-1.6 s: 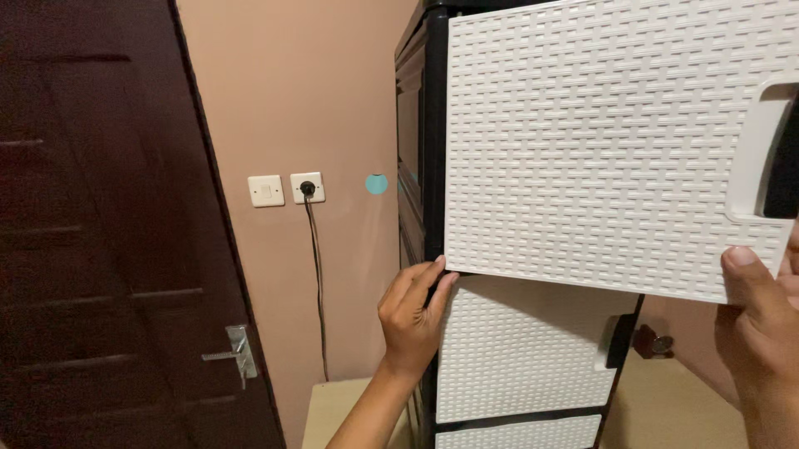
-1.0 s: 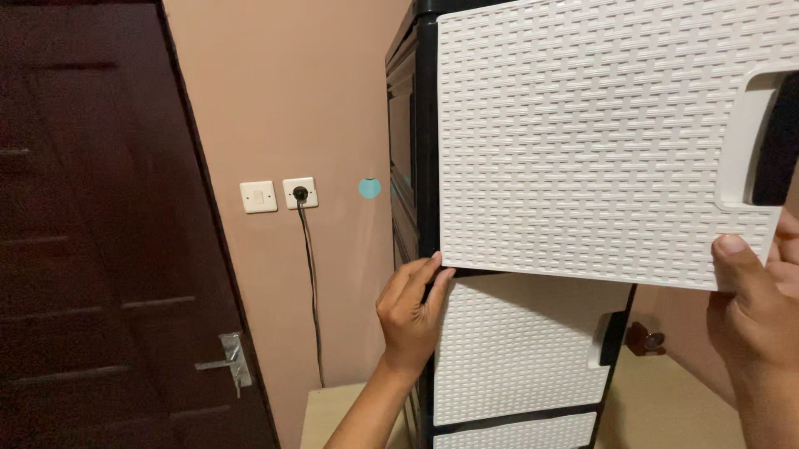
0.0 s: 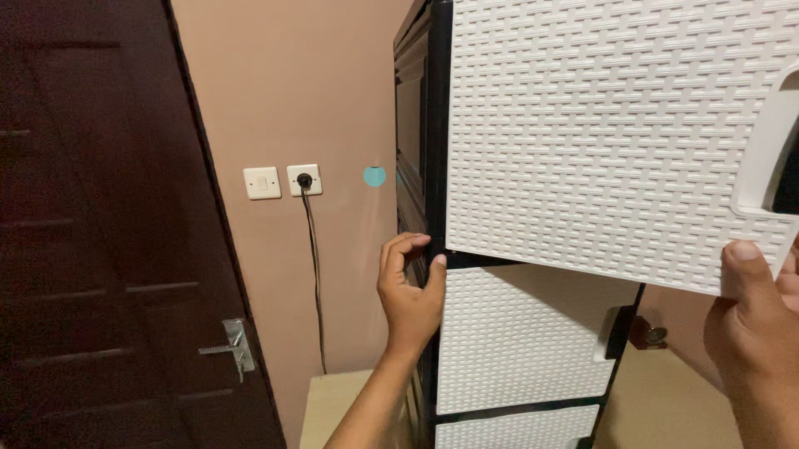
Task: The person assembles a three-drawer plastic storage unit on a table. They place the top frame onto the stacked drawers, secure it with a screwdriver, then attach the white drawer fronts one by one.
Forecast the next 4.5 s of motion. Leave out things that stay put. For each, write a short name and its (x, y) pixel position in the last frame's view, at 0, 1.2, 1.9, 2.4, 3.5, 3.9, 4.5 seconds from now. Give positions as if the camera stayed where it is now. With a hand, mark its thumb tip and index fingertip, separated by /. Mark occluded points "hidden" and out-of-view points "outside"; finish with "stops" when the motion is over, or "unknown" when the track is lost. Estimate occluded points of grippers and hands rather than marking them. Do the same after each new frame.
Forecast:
white woven-pattern door panel: (614, 125) (610, 129) (616, 135) (618, 134) (610, 141) (598, 141) (591, 141)
left hand: (441, 257)/(426, 240) outside outside outside outside outside outside
right hand: (737, 238)/(746, 205) (728, 243)/(709, 229) (739, 252)/(725, 233) (740, 257)/(727, 237) (731, 283)/(730, 263) (709, 282)/(710, 254) (689, 312)/(760, 280)

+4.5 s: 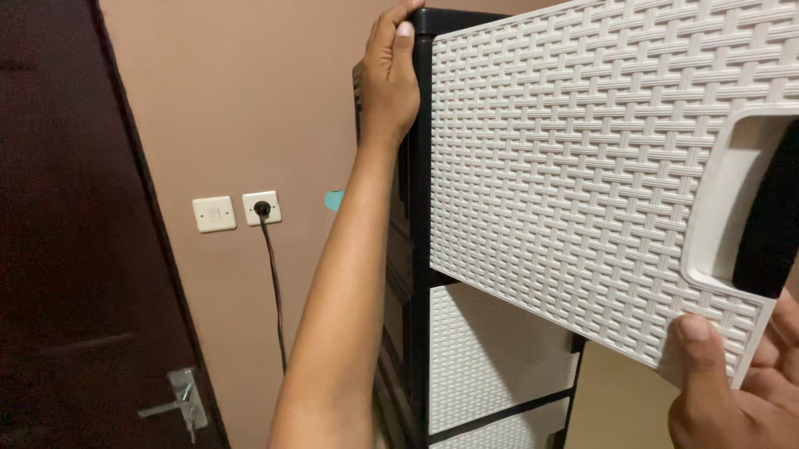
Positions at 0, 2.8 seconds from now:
white woven-pattern door panel: (574, 168) (661, 182)
left hand: (404, 24)/(417, 4) (475, 26)/outside
right hand: (694, 320)/(743, 283) (465, 119)/(509, 49)

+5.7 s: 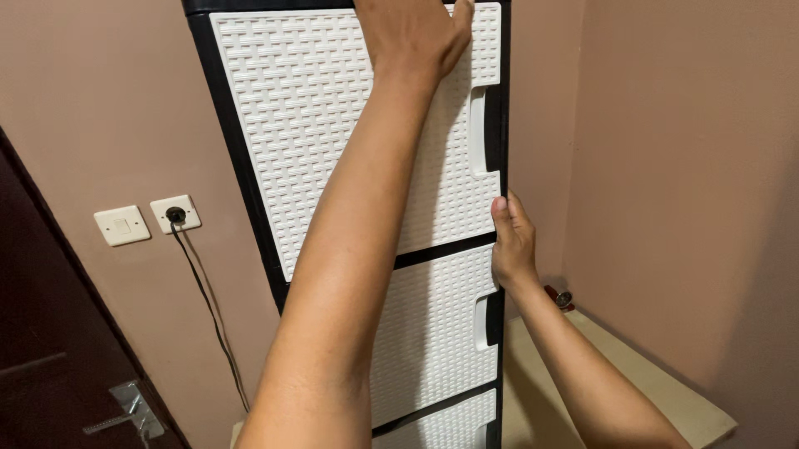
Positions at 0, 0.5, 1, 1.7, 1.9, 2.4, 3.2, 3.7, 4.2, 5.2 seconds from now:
white woven-pattern door panel: hidden (334, 118) (358, 154) stops
black and white plastic storage unit: (412, 293) (412, 293) (412, 293) (412, 293) (412, 293) (412, 293) (376, 289) stops
right hand: (500, 198)/(487, 181) (497, 216)/(487, 204) (496, 322)/(491, 316) outside/(523, 435) outside/(523, 428) (493, 353)/(492, 327) (475, 336)/(466, 320) (479, 347)/(470, 327) (498, 447)/outside outside

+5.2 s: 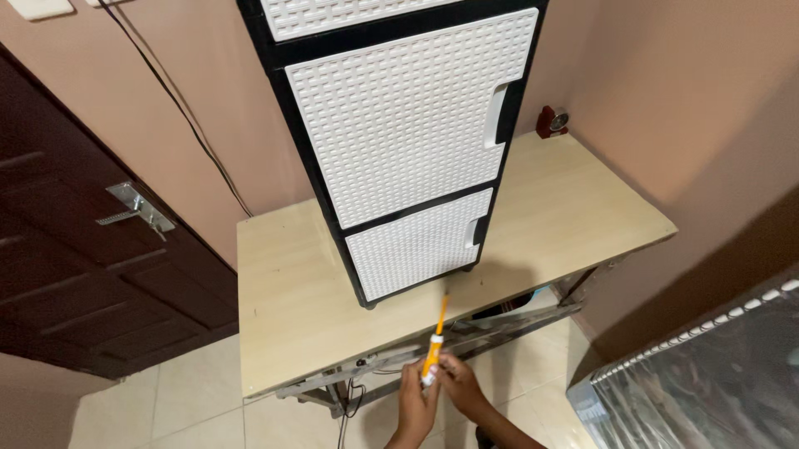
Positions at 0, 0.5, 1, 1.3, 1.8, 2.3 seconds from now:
yellow screwdriver: (436, 342) (539, 244) (541, 231) (542, 232) (546, 229) hidden
left hand: (439, 379)/(428, 359) (445, 327)/(401, 301) (448, 277)/(397, 262) (452, 269)/(400, 259) (446, 264)/(389, 257) (412, 232)/(333, 237)
right hand: (434, 367)/(429, 363) (534, 266)/(537, 267) (541, 243)/(547, 250) (538, 242)/(547, 250) (521, 238)/(543, 222) (524, 133)/(497, 127)

